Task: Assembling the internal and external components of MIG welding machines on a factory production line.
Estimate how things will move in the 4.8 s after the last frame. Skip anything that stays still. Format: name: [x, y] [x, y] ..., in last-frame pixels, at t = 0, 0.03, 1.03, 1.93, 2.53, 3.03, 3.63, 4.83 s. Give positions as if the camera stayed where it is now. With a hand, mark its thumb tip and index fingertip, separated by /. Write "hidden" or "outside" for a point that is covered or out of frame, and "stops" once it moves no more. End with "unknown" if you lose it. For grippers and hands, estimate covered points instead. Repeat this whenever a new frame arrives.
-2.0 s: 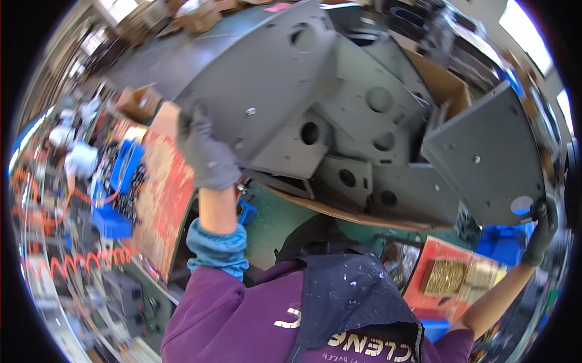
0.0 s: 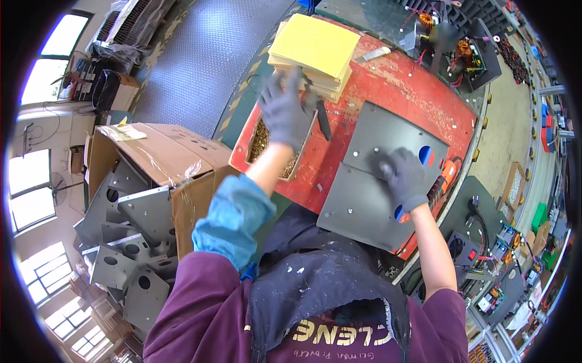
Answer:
yellow insulation sheet: [315, 45] [315, 45] [392, 143] stops
yellow insulation sheet: hidden hidden [327, 47] [327, 47] [327, 47] [346, 48] [358, 61] [365, 201]
left hand: [318, 104]/[307, 83] [312, 84]/[298, 63] [370, 135]/[359, 131] [368, 134]/[354, 130] [366, 116]/[353, 107] [374, 98]/[371, 72] [323, 68]/[306, 56] [342, 184]/[332, 180]
right hand: [384, 163]/[387, 151] [385, 153]/[389, 140] [413, 159]/[417, 155] [409, 159]/[417, 153] [421, 157]/[432, 151] [376, 67]/[379, 63] [398, 89]/[400, 76] [387, 205]/[391, 207]

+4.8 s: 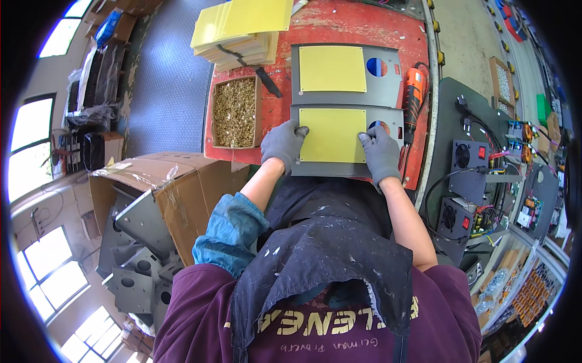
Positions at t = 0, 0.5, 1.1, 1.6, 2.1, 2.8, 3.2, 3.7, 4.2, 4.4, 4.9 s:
yellow insulation sheet: [333, 135] [329, 134] [327, 135] [327, 135] [347, 146] [252, 150] [252, 150] [252, 150] hidden hidden hidden
green circuit board with heatsink and coil: hidden [528, 137] [528, 137] [525, 133] [546, 105] [274, 211] [288, 170] [346, 133] [337, 131] [339, 130] [345, 129]
green circuit board with heatsink and coil: hidden [525, 151] [525, 151] [523, 151] [549, 161] [280, 204] [278, 202] [243, 180] [256, 183] stops
left hand: [305, 130]/[297, 132] [295, 124]/[287, 131] [272, 146]/[267, 159] [286, 172]/[278, 174] [365, 119]/[355, 106] [289, 178]/[306, 164] [266, 185]/[296, 159] [229, 200]/[221, 178] [244, 203]/[231, 191] [241, 203]/[236, 197] [228, 201]/[231, 197]
right hand: [362, 135]/[368, 136] [404, 162]/[416, 153] [524, 132]/[529, 125] [535, 145]/[535, 143] [566, 147]/[563, 128] [333, 198]/[291, 169] [336, 162]/[330, 128] [367, 124]/[360, 100] [348, 121]/[337, 101] [349, 121]/[337, 102] [354, 127]/[344, 96]

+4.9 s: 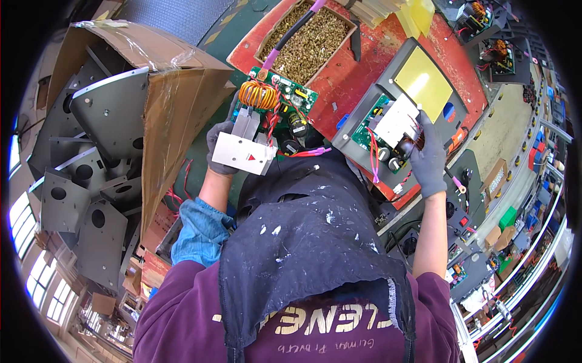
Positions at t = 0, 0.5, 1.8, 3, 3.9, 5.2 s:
green circuit board with heatsink and coil: [391, 132] hidden [383, 131] [385, 132] [405, 142] [405, 142]
green circuit board with heatsink and coil: [266, 118] [375, 114] [428, 88] [425, 80] [431, 82] [431, 82]
orange electric screwdriver: [457, 142] [457, 142] [457, 142] [457, 142] [457, 142] [519, 267]
left hand: [227, 126]/[233, 123] [332, 84]/[376, 59] [425, 199]/[432, 175] [431, 200]/[435, 175] [294, 52]/[287, 29] [358, 54]/[366, 59]
right hand: [409, 144]/[424, 117] [424, 154]/[432, 111] [441, 92]/[452, 80] [438, 86]/[447, 72] [471, 184]/[475, 178] [519, 278]/[524, 247]

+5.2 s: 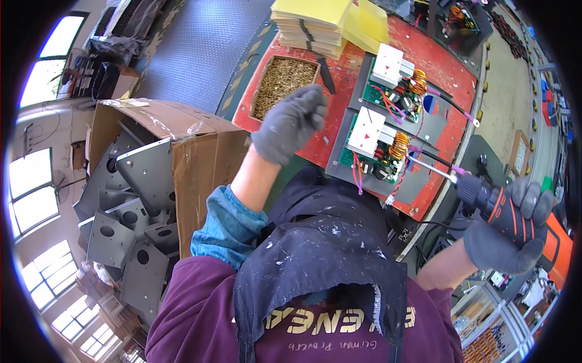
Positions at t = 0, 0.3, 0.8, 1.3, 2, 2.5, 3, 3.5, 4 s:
orange electric screwdriver: [518, 221] [504, 214] [499, 206] [504, 175] [478, 157] [471, 142] [467, 153] [483, 154] [483, 147]
left hand: [306, 91]/[316, 92] [370, 113]/[380, 131] [378, 115]/[385, 139] [363, 115]/[364, 128] [373, 126]/[372, 129] [375, 128]/[373, 132] [369, 122]/[371, 126] [377, 145]/[382, 124] [382, 144]/[387, 124]
right hand: [539, 239]/[537, 200] [520, 262]/[523, 209] [511, 240]/[519, 192] [493, 163]/[516, 144] [448, 135]/[470, 123] [437, 120]/[453, 112] [451, 140]/[460, 123] [452, 135]/[482, 119] [450, 128]/[475, 117]

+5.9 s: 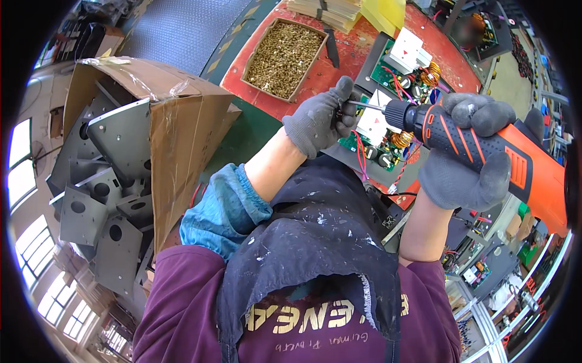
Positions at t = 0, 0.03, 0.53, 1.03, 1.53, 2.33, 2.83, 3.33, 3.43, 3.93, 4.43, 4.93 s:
orange electric screwdriver: [491, 156] [490, 154] [474, 147] [438, 71] [437, 80] [443, 83] [498, 182] [494, 241] [494, 246] [462, 222] [450, 220] [458, 226]
handful of small brass screws: [340, 113] [340, 112] [343, 110] hidden hidden [321, 114] [349, 123] [372, 147] [370, 145] hidden hidden hidden
left hand: [346, 77]/[355, 100] [344, 77]/[354, 99] [341, 77]/[352, 96] [347, 152]/[336, 136] [349, 150]/[337, 135] [328, 91]/[336, 102] [353, 93]/[362, 109] [386, 117]/[393, 140] [388, 118]/[392, 137] [382, 104]/[385, 104] [387, 109]/[387, 111] [394, 115]/[390, 122]
right hand: [500, 170]/[514, 109] [497, 163]/[506, 106] [470, 141]/[504, 81] [398, 65]/[427, 31] [392, 72]/[424, 45] [397, 80]/[418, 34] [504, 200]/[539, 137] [493, 256]/[524, 217] [492, 255]/[505, 226] [450, 205]/[476, 193] [431, 196]/[451, 183] [445, 208]/[471, 193]

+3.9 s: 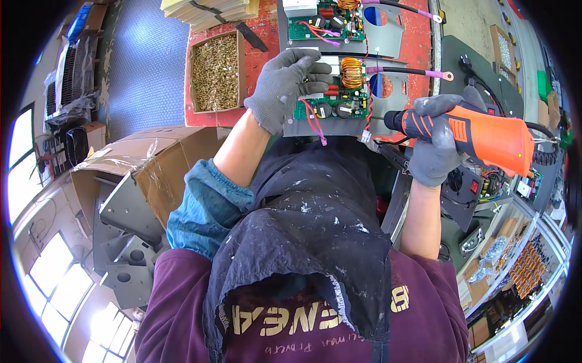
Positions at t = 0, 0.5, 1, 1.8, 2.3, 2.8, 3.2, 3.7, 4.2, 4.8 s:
orange electric screwdriver: [466, 134] [448, 140] [460, 143] [443, 155] [428, 141] [512, 115] [506, 81] [496, 44] [457, 19] outside
handful of small brass screws: hidden hidden hidden hidden hidden [320, 82] [319, 79] [310, 61] hidden hidden
left hand: [307, 58]/[316, 55] [315, 59]/[321, 61] [324, 60]/[329, 69] [323, 66]/[333, 64] [321, 57]/[326, 65] [324, 50]/[333, 72] [325, 45]/[335, 66] [313, 20]/[330, 50] [301, 9]/[286, 23] [307, 9]/[289, 23]
right hand: [437, 121]/[465, 88] [408, 121]/[425, 94] [429, 128]/[459, 93] [394, 147]/[414, 104] [379, 122]/[390, 82] unknown

